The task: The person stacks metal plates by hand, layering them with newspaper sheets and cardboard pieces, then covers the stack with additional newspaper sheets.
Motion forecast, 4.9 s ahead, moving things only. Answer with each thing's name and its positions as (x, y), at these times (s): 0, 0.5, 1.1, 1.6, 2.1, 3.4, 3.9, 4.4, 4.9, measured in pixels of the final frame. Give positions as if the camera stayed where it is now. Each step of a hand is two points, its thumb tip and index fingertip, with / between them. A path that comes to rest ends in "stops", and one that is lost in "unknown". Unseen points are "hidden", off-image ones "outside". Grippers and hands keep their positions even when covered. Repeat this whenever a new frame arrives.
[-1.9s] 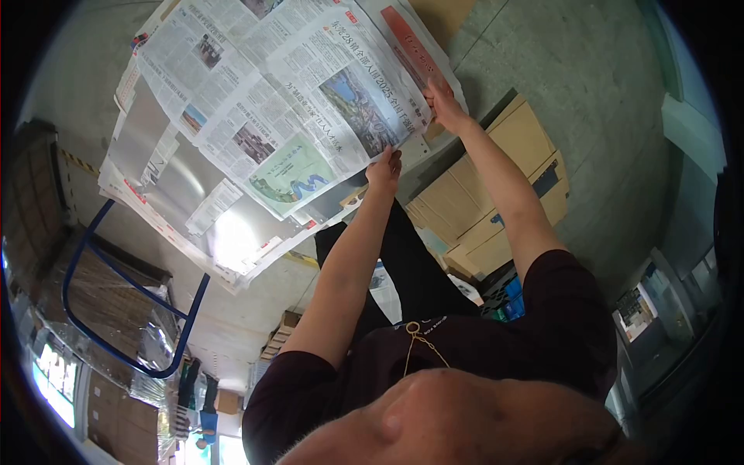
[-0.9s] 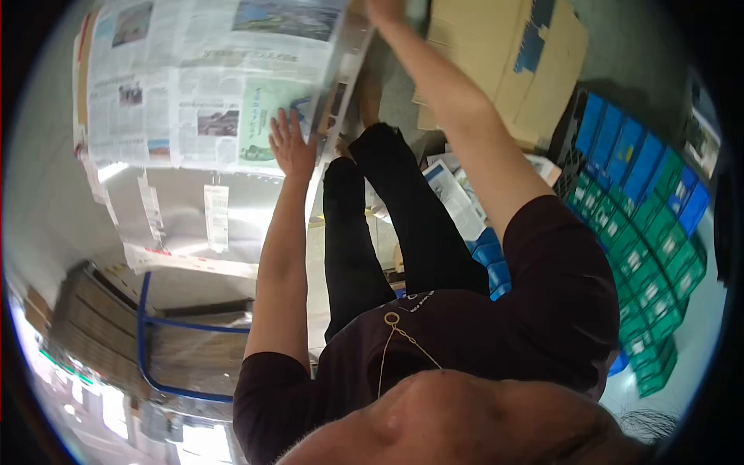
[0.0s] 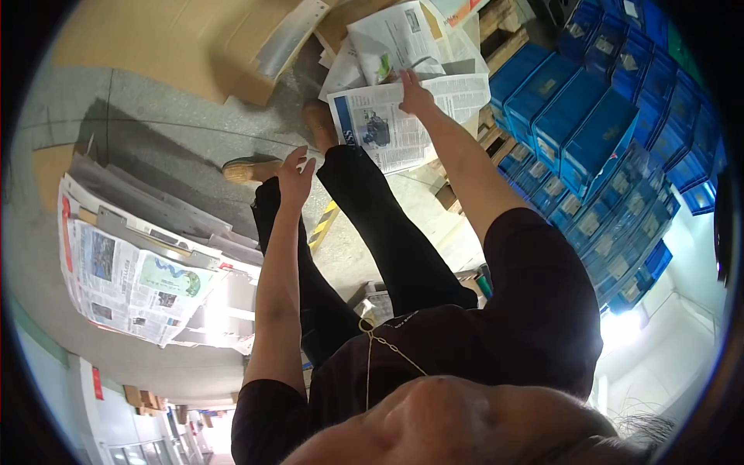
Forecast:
English newspaper sheet with black-and-white photos: (407, 119) (357, 215) (231, 409) (257, 406) (260, 416) (238, 333) (244, 321) (237, 321) (229, 316)
left hand: (312, 161)/(304, 148) (271, 192)/(311, 183) (226, 435)/(202, 437) (278, 424)/(276, 426) (293, 429)/(293, 431) (280, 351)/(276, 350) (279, 327)/(271, 327) (279, 318)/(266, 326) (278, 307)/(267, 321)
right hand: (403, 106)/(405, 75) (423, 221)/(430, 222) (302, 404)/(290, 399) (263, 407)/(260, 410) (264, 425)/(264, 429) (251, 325)/(250, 329) (250, 321)/(248, 320) (250, 312)/(241, 316) (386, 224)/(385, 214)

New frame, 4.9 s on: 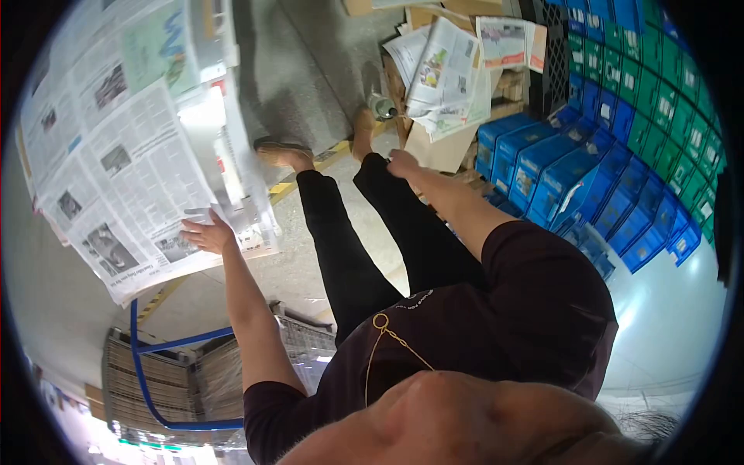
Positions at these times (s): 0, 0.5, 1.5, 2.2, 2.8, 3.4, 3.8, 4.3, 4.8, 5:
newspaper sheet with teal and red photo: hidden hidden hidden (460, 64) (435, 63) (421, 67) (405, 54) (400, 50) (359, 23) (165, 32)
newspaper sheet with colour crowd photo: hidden hidden hidden (449, 56) (366, 121) (361, 155) (350, 162) (356, 166) (359, 164) (353, 174)
newspaper sheet with yellow-green picture: (442, 70) (442, 70) (462, 71) (366, 17) (254, 98) (272, 161) (276, 185) (284, 195) (282, 202) (268, 204)
left hand: (211, 208)/(183, 221) (390, 152)/(384, 137) (449, 99)/(444, 75) (424, 114)/(409, 98) (344, 184)/(335, 171) (343, 198)/(336, 194) (349, 208)/(339, 208) (355, 208)/(344, 209) (359, 218)/(346, 210) (340, 226)/(331, 217)
right hand: (391, 163)/(391, 157) (436, 101)/(435, 108) (473, 69)/(471, 70) (471, 110)/(466, 106) (409, 116)/(406, 121) (418, 84)/(418, 86) (408, 88)/(408, 91) (410, 74)/(410, 74) (366, 1)/outside (228, 160)/(239, 121)

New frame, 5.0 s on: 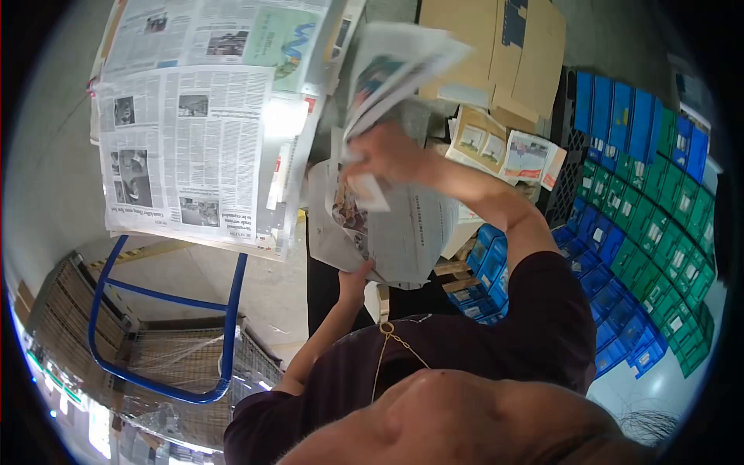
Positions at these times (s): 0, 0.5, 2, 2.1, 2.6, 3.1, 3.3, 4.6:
newspaper sheet with teal and red photo: (395, 81) (219, 145) (331, 2) outside (316, 23) (322, 30) (315, 24) (291, 7)
newspaper sheet with colour crowd photo: (395, 227) (385, 202) (412, 86) (413, 92) (376, 142) (367, 163) (375, 166) (264, 241)
newspaper sheet with yellow-green picture: (319, 221) hidden hidden hidden hidden hidden hidden (299, 283)
left hand: (371, 261)/(364, 252) (358, 241)/(355, 234) (445, 148)/(429, 149) (444, 155)/(431, 157) (418, 193)/(411, 192) (408, 212)/(402, 209) (410, 217)/(403, 214) (338, 283)/(331, 261)
right hand: (348, 176)/(368, 154) (286, 196)/(298, 179) outside (346, 12)/outside (288, 71)/(279, 46) (365, 60)/(365, 64) (346, 55)/(339, 53) (255, 159)/(258, 143)

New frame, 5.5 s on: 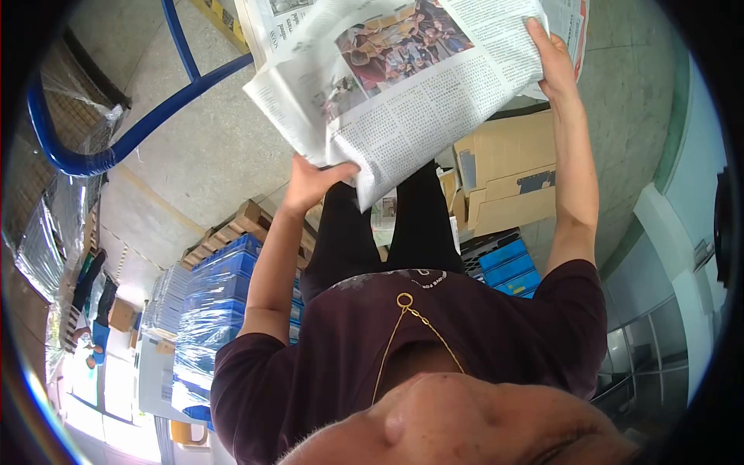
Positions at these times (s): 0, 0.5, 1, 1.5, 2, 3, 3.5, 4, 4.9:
newspaper sheet with colour crowd photo: (407, 76) (498, 79) (497, 21) (369, 36) (365, 17) (374, 18) stops
newspaper sheet with yellow-green picture: (343, 150) (328, 147) (305, 213) (310, 204) (313, 198) (523, 237) (546, 229) (450, 242) (449, 272)
left hand: (354, 164)/(343, 136) (296, 205)/(296, 190) (289, 231)/(284, 221) (289, 233)/(283, 222) (292, 234)/(285, 221) (482, 295)/(504, 279) (484, 302)/(511, 300) (302, 332)/(305, 341) (307, 392)/(300, 400)
right hand: (532, 24)/(515, 32) (584, 43)/(585, 55) (411, 37)/(398, 13) (330, 92)/(322, 76) (330, 109)/(322, 78) (559, 197)/(540, 188) (521, 207)/(512, 190) (520, 192)/(520, 162) (564, 165)/(556, 123)

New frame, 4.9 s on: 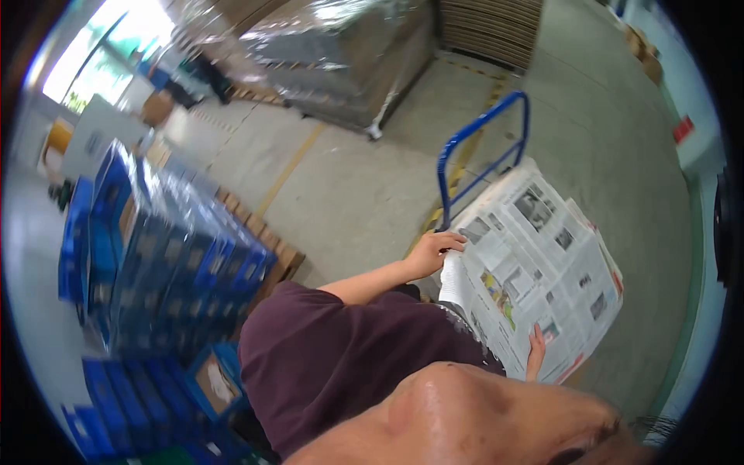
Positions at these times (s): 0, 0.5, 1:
newspaper sheet with yellow-green picture: (488, 308) (481, 326) (416, 407)
left hand: (457, 254)/(463, 249) (457, 258)/(462, 251) (493, 300)/(495, 302)
right hand: (531, 337)/(536, 324) (536, 342)/(543, 329) (366, 415)/(370, 417)

